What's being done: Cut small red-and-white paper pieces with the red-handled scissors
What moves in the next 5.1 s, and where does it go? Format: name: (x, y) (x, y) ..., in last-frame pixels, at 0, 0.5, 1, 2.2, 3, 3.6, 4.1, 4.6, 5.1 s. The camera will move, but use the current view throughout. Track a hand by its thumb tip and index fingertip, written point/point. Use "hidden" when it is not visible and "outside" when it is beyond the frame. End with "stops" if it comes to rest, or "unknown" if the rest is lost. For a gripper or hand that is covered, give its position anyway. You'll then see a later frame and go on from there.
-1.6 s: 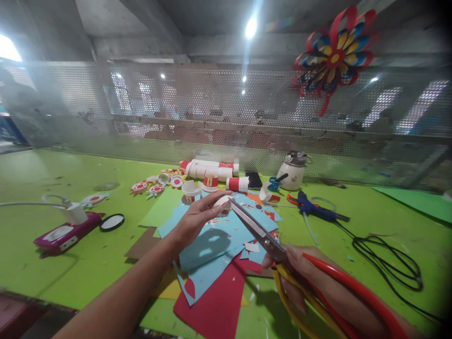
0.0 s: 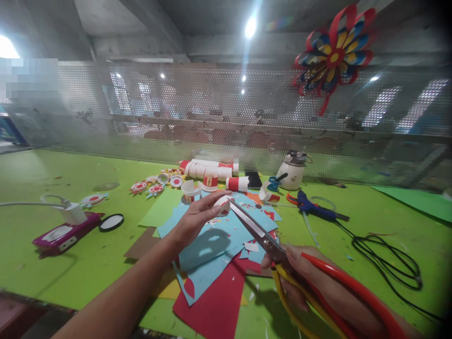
large red-and-yellow-handled scissors: (282, 257) (283, 257) (283, 256) (283, 256) (275, 260) stops
left hand: (220, 208)/(229, 194) (221, 209)/(231, 194) (221, 209)/(230, 194) (221, 209)/(231, 195) (231, 210)/(226, 192) stops
right hand: (303, 290)/(286, 272) (300, 293)/(280, 274) (283, 264)/(267, 252) (281, 251)/(300, 295) (263, 266)/(258, 266) (260, 266)/(253, 261) (260, 267)/(254, 265) stops

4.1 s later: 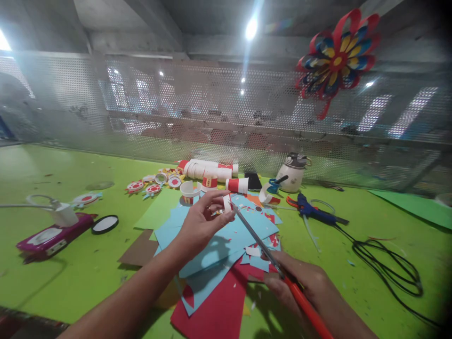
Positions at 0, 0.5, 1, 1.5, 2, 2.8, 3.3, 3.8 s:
large red-and-yellow-handled scissors: (278, 268) (276, 267) (279, 268) (277, 263) (278, 266) (280, 259) (284, 270) (289, 282)
small red-and-white paper cup piece: (226, 204) (226, 204) (226, 204) (225, 203) (223, 203) (224, 200) (216, 206) (217, 215)
left hand: (236, 213)/(232, 195) (235, 214)/(231, 194) (236, 214)/(231, 195) (232, 211)/(231, 193) (230, 214)/(229, 192) (220, 204)/(227, 192) (208, 200)/(224, 205) (214, 205)/(226, 212)
right hand: (265, 276)/(258, 273) (263, 278)/(259, 274) (264, 279)/(260, 275) (265, 272)/(256, 257) (266, 277)/(257, 259) (280, 275)/(264, 262) unknown

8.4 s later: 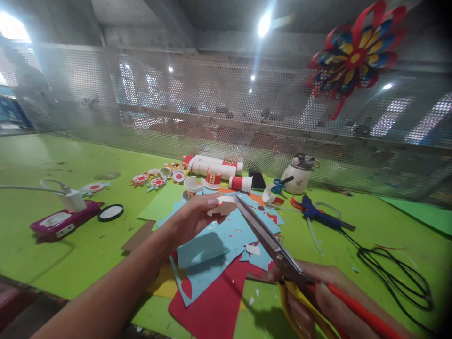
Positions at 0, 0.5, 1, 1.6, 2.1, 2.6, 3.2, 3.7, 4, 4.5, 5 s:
large red-and-yellow-handled scissors: hidden (287, 267) (282, 262) (281, 256) (281, 256) (282, 255) (283, 256) (284, 257) (284, 256) (285, 254) (284, 252)
small red-and-white paper cup piece: (223, 205) (228, 202) (220, 194) (223, 198) (225, 200) stops
left hand: (219, 203)/(229, 209) (230, 212)/(232, 188) (230, 207)/(224, 185) (229, 210)/(226, 188) (227, 211)/(228, 189) (231, 213)/(229, 191) (235, 213)/(229, 192) (235, 214)/(232, 194) (236, 214)/(230, 192) stops

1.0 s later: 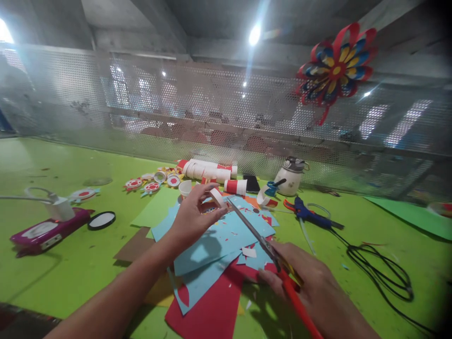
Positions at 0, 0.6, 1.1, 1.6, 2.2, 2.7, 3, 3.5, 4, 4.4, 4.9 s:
large red-and-yellow-handled scissors: (278, 263) (276, 258) (276, 257) (278, 256) (279, 257) (279, 258) (280, 256) (280, 255) (280, 253) (281, 254) (282, 256)
small red-and-white paper cup piece: (217, 198) (220, 202) (221, 204) (221, 205) (221, 205) (222, 206) stops
left hand: (227, 210)/(220, 188) (226, 213)/(222, 192) (224, 215)/(224, 193) (228, 216)/(225, 194) (231, 216)/(225, 196) (232, 217)/(228, 197) (233, 217)/(227, 196) (232, 218)/(226, 194) (232, 218)/(226, 194) stops
right hand: (265, 270)/(262, 251) (277, 269)/(269, 247) (280, 270)/(271, 248) (285, 266)/(273, 246) (286, 264)/(274, 246) (291, 268)/(276, 249) (288, 266)/(276, 250) (285, 270)/(275, 250) (286, 268)/(275, 248) (293, 266)/(277, 254) (297, 270)/(275, 252)

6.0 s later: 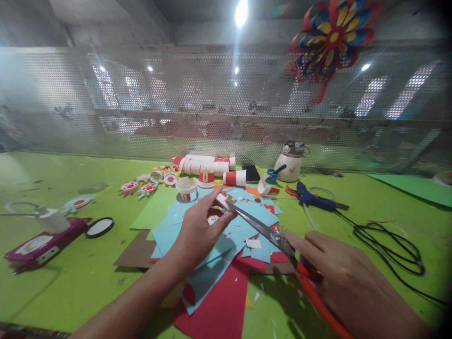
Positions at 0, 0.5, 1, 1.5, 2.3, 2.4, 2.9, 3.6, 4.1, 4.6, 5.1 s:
large red-and-yellow-handled scissors: (286, 246) (286, 244) (287, 247) (288, 248) (296, 255) (297, 250) (301, 241) (288, 240) (293, 238) (291, 242) (289, 240)
right hand: (303, 257)/(280, 241) (296, 258)/(279, 237) (303, 262)/(280, 240) (300, 262)/(278, 242) (292, 262)/(279, 242) (290, 261)/(280, 239) (290, 251)/(278, 228) (295, 255)/(279, 229) (308, 251)/(285, 227) (312, 255)/(284, 233) (303, 251)/(285, 233)

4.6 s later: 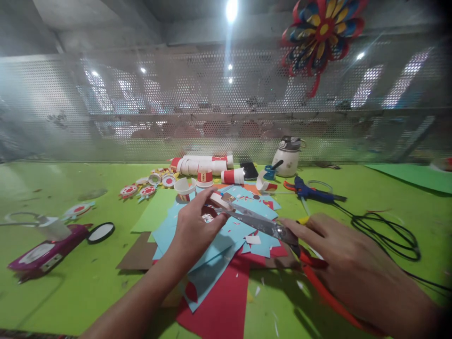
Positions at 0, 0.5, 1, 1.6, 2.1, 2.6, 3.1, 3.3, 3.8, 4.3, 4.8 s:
large red-and-yellow-handled scissors: (288, 236) (286, 235) (287, 236) (288, 237) (287, 238) (287, 234) (286, 237) (285, 237) (284, 241) (294, 225) (279, 228)
right hand: (309, 247)/(282, 227) (300, 244)/(282, 228) (299, 244)/(280, 230) (301, 244)/(281, 229) (302, 247)/(281, 231) (304, 241)/(283, 230) (307, 242)/(281, 231) (306, 244)/(281, 232) (298, 249)/(279, 237) (299, 238)/(286, 219) (282, 231)/(277, 220)

